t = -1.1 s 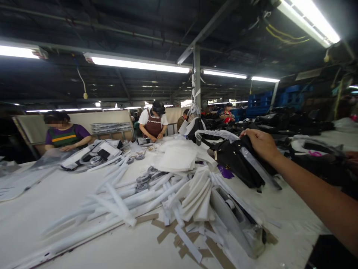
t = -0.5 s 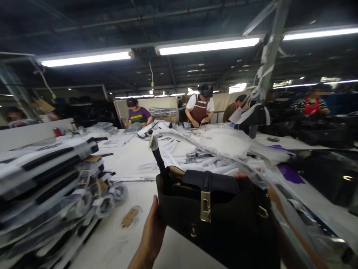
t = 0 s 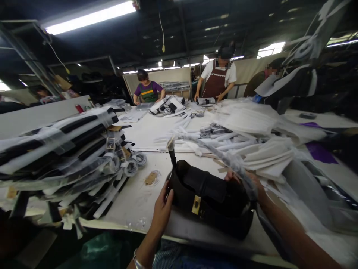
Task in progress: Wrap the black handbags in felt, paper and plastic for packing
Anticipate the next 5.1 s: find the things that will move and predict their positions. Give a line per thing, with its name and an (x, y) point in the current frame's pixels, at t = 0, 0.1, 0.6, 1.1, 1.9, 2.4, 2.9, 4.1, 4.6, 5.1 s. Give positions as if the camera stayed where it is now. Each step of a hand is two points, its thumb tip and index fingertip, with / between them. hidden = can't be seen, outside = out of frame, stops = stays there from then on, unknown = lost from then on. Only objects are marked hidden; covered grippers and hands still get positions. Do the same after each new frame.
left hand: (173, 190)/(170, 182) (170, 193)/(166, 184) (203, 226)/(195, 209) (202, 225)/(195, 200) (195, 220)/(197, 217) (197, 221)/(197, 225) (201, 224)/(194, 216) (204, 214)/(204, 215) (205, 212)/(199, 218) (197, 216)/(203, 217)

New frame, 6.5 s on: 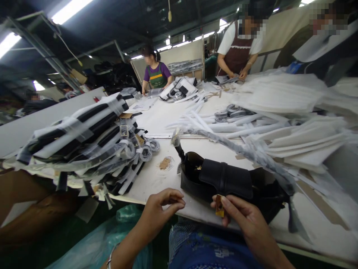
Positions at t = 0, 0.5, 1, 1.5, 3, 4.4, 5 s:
black handbag with gold clasp: (230, 190) (233, 189) (229, 191) (223, 189) (215, 172) stops
left hand: (183, 206)/(182, 199) (138, 239)/(143, 233) (148, 211)/(150, 210) (177, 186)/(172, 171) (204, 190)/(213, 179) (198, 186)/(208, 179) (204, 185)/(215, 178)
right hand: (221, 199)/(212, 203) (217, 205)/(215, 214) (227, 220)/(219, 212) (292, 220)/(303, 199) (239, 193)/(222, 177) (236, 190)/(219, 179) (226, 188)/(217, 174)

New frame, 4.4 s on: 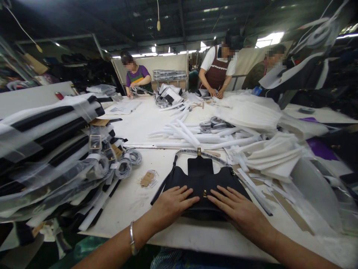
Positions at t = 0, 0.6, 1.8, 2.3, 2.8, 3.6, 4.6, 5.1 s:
black handbag with gold clasp: (202, 189) (203, 189) hidden (199, 186) (201, 194) stops
white felt wrapping sheet: (251, 111) (251, 111) (252, 114) (246, 116) (236, 138) (210, 187) (202, 189) (204, 192)
right hand: (225, 208)/(208, 197) (216, 207)/(206, 192) (253, 128)/(252, 124) (250, 123)/(252, 121) (229, 148)/(225, 150) (243, 218)/(222, 195) (213, 212)/(198, 198) (215, 215)/(200, 199)

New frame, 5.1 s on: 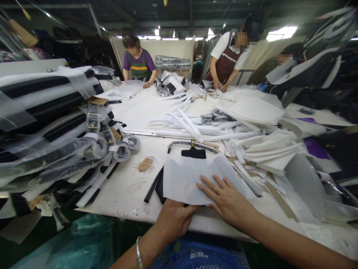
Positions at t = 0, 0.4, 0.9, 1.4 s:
left hand: (190, 212)/(204, 198) (201, 221)/(207, 212) (196, 192)/(199, 179) (197, 193)/(199, 182)
right hand: (210, 200)/(197, 185) (208, 203)/(197, 186) (208, 198)/(200, 180) (215, 189)/(201, 184)

